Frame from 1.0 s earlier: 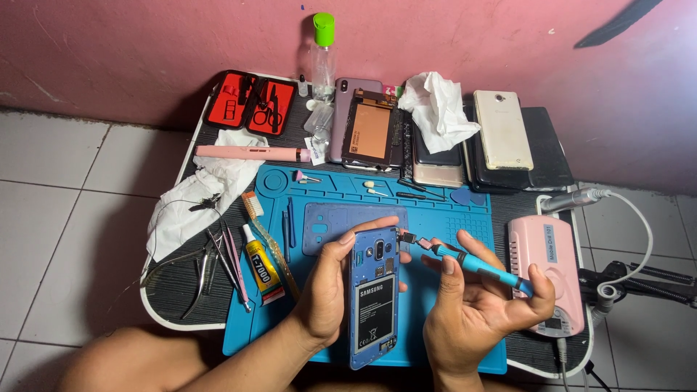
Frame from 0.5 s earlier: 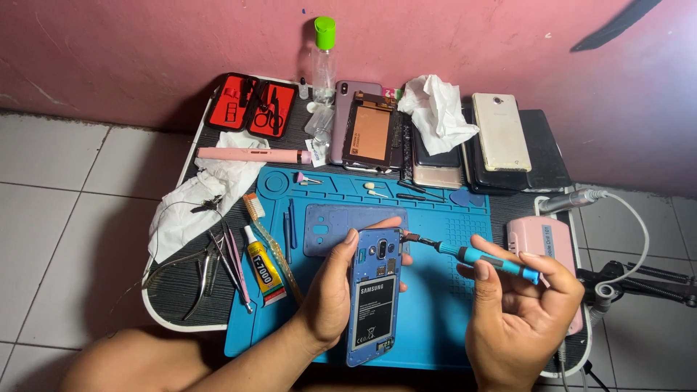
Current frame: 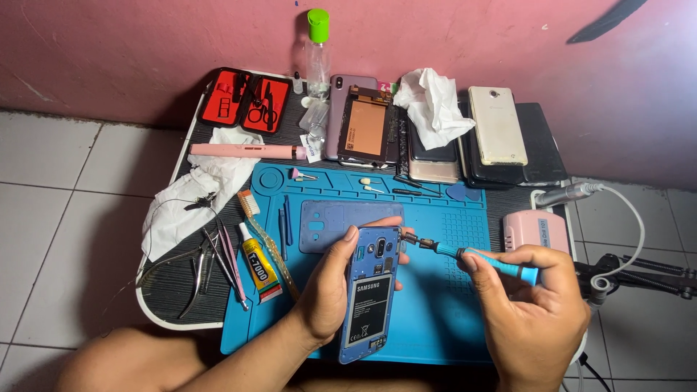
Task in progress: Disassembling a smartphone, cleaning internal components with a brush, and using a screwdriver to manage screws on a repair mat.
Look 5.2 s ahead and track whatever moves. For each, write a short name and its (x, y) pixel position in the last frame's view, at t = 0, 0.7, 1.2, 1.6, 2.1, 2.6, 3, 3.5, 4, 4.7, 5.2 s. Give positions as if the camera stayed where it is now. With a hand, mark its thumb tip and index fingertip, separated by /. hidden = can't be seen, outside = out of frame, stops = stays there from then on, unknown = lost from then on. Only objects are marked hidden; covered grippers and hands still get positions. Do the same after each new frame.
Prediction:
blue precision screwdriver: (473, 258) (469, 249) (469, 248) (470, 244) (470, 245) (470, 247) (469, 255) (470, 252) stops
right hand: (470, 253)/(500, 258) (480, 256)/(527, 257) (461, 267)/(490, 248) (469, 256)/(491, 239) (473, 260)/(491, 242) (472, 263)/(490, 243) (463, 277)/(482, 249) (462, 270)/(489, 259) (458, 255)/(496, 260) (459, 267)/(460, 247) (453, 267)/(461, 244)

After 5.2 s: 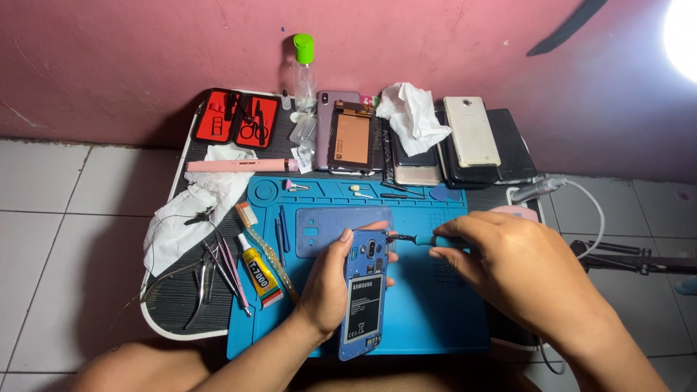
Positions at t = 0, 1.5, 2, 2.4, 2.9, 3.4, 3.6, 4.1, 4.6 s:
blue precision screwdriver: (449, 242) (489, 270) (420, 272) (416, 270) (479, 262) (450, 248) (450, 247) (444, 249) (444, 247)
left hand: (346, 230)/(388, 223) (345, 230)/(382, 228) (374, 245)/(388, 247) (378, 244)/(389, 243) (373, 236)/(386, 238) (369, 234)/(381, 234) stops
right hand: (439, 258)/(445, 237) (468, 263)/(466, 261) (390, 261)/(390, 253) (403, 257)/(390, 249) (542, 251)/(459, 224) (434, 248)/(520, 235) (435, 248)/(506, 238) (427, 249)/(499, 234) (427, 247)/(498, 232)

